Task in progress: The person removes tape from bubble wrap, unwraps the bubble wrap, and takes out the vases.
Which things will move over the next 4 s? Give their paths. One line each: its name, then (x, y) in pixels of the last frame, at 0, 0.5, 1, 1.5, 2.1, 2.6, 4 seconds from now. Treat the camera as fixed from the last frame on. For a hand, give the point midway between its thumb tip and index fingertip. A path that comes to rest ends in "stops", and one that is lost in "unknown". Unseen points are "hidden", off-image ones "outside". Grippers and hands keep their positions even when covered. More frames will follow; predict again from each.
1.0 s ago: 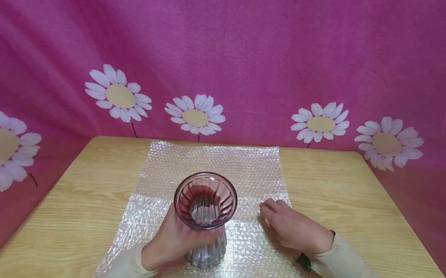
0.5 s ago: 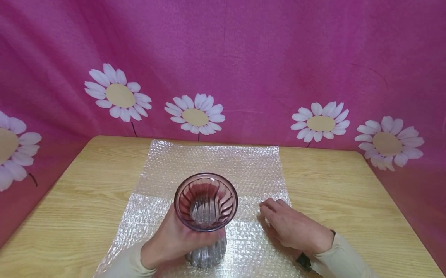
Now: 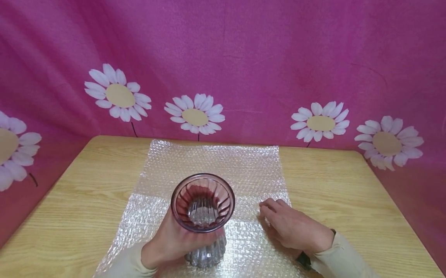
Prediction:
ribbed purple glass vase: (204, 223) (203, 223) (203, 216) (198, 209) (189, 204) (184, 200) (174, 192)
left hand: (219, 210) (218, 209) (218, 201) (213, 194) (206, 188) (200, 184) (187, 174)

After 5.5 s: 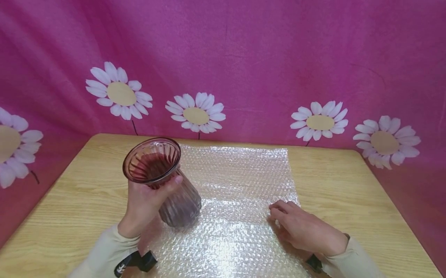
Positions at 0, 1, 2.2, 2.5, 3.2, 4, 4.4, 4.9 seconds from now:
ribbed purple glass vase: (166, 185) (158, 180) (151, 175) (147, 173) (143, 171) (136, 168) (133, 167) (128, 166)
left hand: (178, 165) (170, 159) (162, 153) (158, 151) (155, 150) (149, 147) (145, 146) (141, 144)

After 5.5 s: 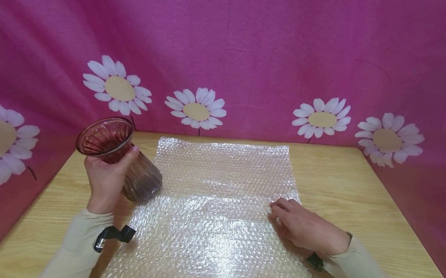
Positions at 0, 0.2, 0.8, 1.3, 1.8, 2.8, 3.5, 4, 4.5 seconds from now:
ribbed purple glass vase: (123, 161) (122, 161) (119, 160) (116, 160) stops

